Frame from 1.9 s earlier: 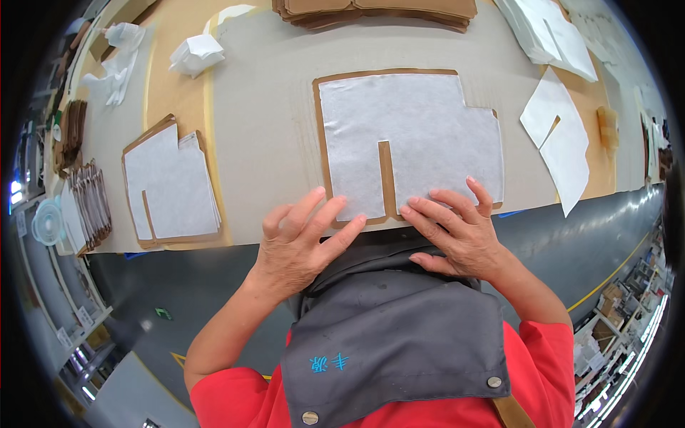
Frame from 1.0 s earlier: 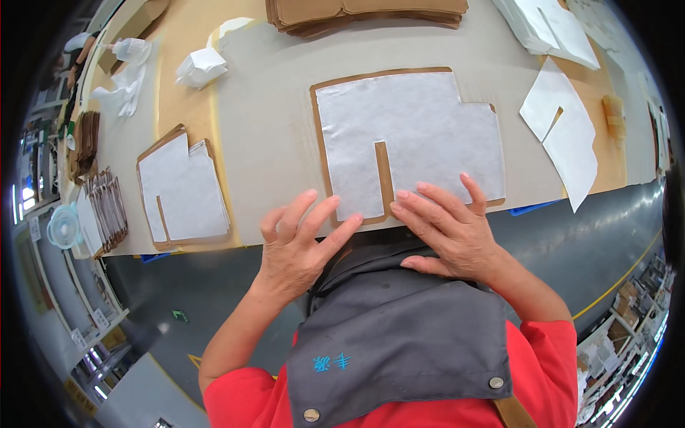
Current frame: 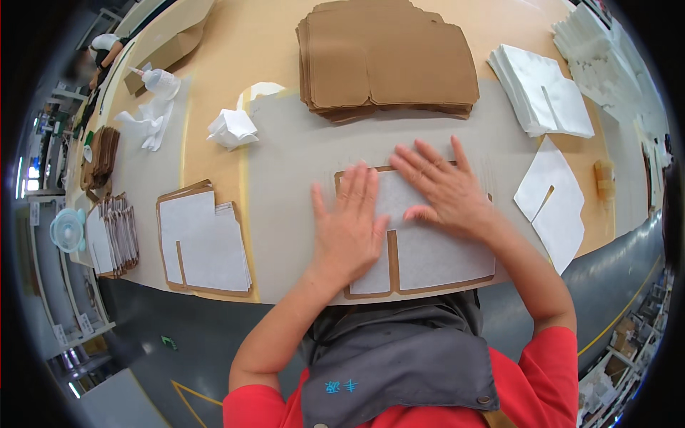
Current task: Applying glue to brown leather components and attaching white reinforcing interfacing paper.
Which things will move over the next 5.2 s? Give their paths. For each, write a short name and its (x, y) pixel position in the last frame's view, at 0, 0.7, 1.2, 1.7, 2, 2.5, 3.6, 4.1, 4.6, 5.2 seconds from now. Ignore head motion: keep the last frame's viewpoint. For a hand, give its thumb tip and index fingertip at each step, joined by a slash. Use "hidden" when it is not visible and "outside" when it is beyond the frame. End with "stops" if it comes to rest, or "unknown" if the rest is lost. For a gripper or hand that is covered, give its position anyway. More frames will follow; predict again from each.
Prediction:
brown leather panel with white interfacing: (412, 231) (416, 226) (417, 222) (395, 227) (260, 242) (198, 239) stops
brown leather panel: (390, 56) (390, 56) (390, 56) (390, 56) (390, 56) (390, 56) (385, 46) (414, 47) (407, 195) (412, 227)
left hand: (382, 219)/(370, 174) (370, 257)/(353, 203) (421, 343)/(440, 302) (347, 268)/(339, 244) (224, 278)/(226, 266) (172, 282)/(158, 269) (287, 115)/(303, 96) (376, 36)/(375, 27) (340, 192)/(314, 135) (356, 231)/(351, 214)
right hand: (403, 220)/(399, 154) (440, 165)/(447, 148) (435, 174)/(448, 158) (482, 194)/(490, 179) (288, 191)/(303, 175) (290, 137)/(290, 122) (350, 94)/(351, 94) (403, 101)/(415, 69) (492, 164)/(483, 159) (473, 203)/(481, 188)

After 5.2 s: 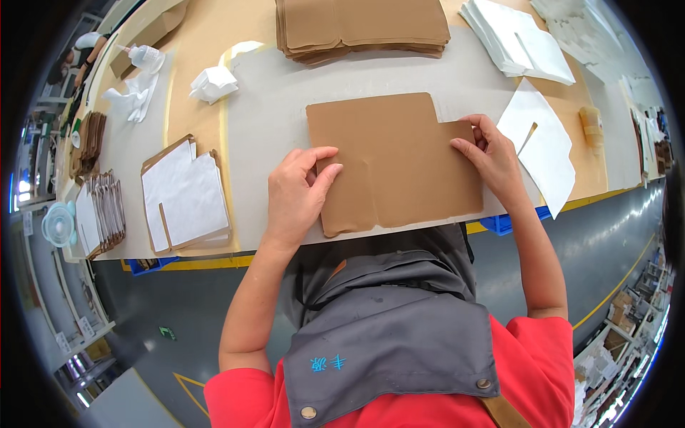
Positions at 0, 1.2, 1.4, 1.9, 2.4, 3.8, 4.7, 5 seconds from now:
amber glue squeeze bottle: (591, 125) (625, 129) (609, 133) (497, 107) (406, 103) (431, 146) (509, 137) (517, 171)
left hand: (336, 168)/(331, 151) (405, 198)/(398, 136) (403, 203)/(391, 136) (370, 203)/(363, 157) (346, 177)/(336, 144) (341, 179)/(332, 147) (330, 178)/(325, 150) (326, 178)/(323, 150)
right hand: (455, 139)/(463, 125) (626, 134)/(619, 123) (619, 146)/(604, 112) (499, 125)/(494, 102) (414, 162)/(453, 78) (441, 176)/(460, 140) (495, 175)/(532, 129) (485, 219)/(528, 159)

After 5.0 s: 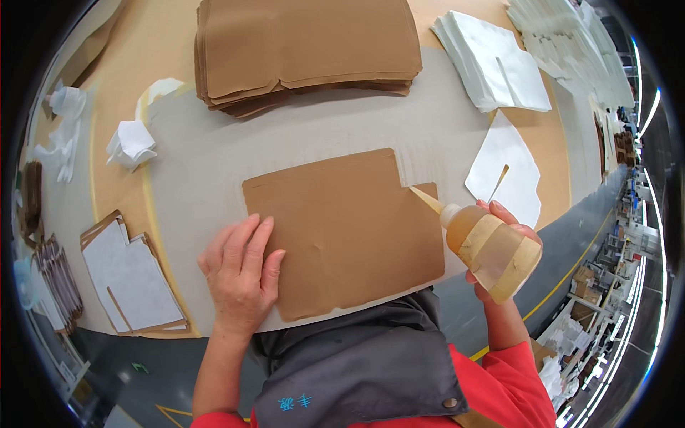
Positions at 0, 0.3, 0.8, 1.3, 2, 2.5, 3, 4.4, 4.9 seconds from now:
amber glue squeeze bottle: (489, 248) (510, 234) (515, 261) (509, 291) (472, 294) (456, 267) (416, 282) (442, 316) (452, 210)
left hand: (274, 252)/(266, 223) (266, 252)/(262, 224) (265, 246)/(260, 214) (257, 243)/(257, 207) (268, 240)/(265, 206) (266, 239)/(266, 207) (259, 255)/(277, 227) (251, 252)/(273, 223) (233, 288)/(245, 259)
right hand: (450, 287)/(501, 222) (490, 262)/(521, 204) (506, 286)/(521, 225) (504, 316)/(518, 256) (469, 323)/(479, 257) (493, 291)/(452, 232) (385, 336)/(426, 248) (429, 366)/(446, 286) (484, 238)/(456, 171)

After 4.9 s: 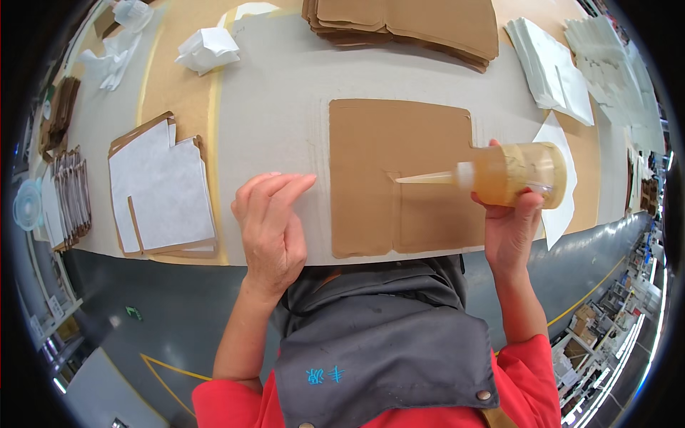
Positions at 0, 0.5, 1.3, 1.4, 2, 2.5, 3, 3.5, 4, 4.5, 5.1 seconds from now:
amber glue squeeze bottle: (514, 175) (490, 183) (463, 237) (454, 237) (422, 69) (414, 101) (414, 187) (480, 241) (600, 173) (608, 177) (608, 177)
white slotted interfacing sheet: (561, 203) (561, 203) (561, 203) (561, 203) (561, 203) (561, 203) (561, 203) (561, 203) (561, 203) (565, 184) (623, 213)
left hand: (282, 214)/(310, 180) (282, 213)/(310, 180) (285, 210)/(311, 177) (286, 210)/(312, 175) (290, 216)/(313, 182) (293, 218)/(315, 182) (291, 216)/(315, 178) (290, 213)/(315, 177) (427, 406)/outside (465, 244)/(505, 237) (596, 201)/(592, 194)
right hand: (543, 198)/(517, 146) (509, 211)/(501, 151) (473, 264)/(462, 191) (465, 265)/(455, 190) (490, 92)/(462, 80) (481, 119)/(460, 91) (463, 211)/(449, 146) (512, 275)/(498, 191) (588, 169)/(600, 168) (547, 128)/(547, 129) (606, 216)/(612, 185)

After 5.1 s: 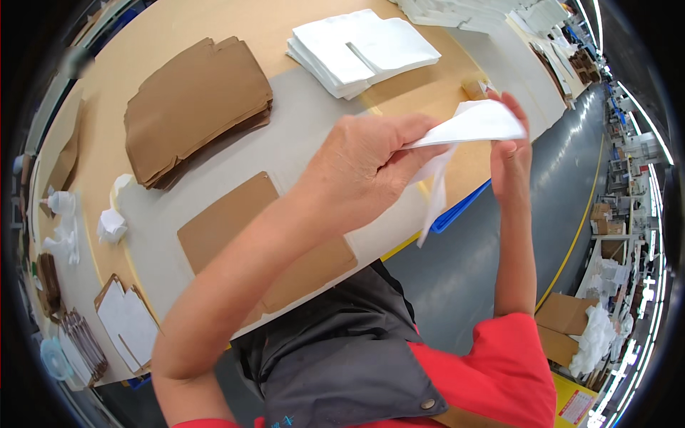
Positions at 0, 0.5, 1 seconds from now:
white slotted interfacing sheet: (466, 134) (225, 248) (267, 286)
left hand: (432, 150)/(433, 142) (152, 282)/(170, 254) (233, 319)/(210, 287)
right hand: (495, 142)/(497, 98) (341, 242)/(327, 205) (332, 272)/(334, 263)

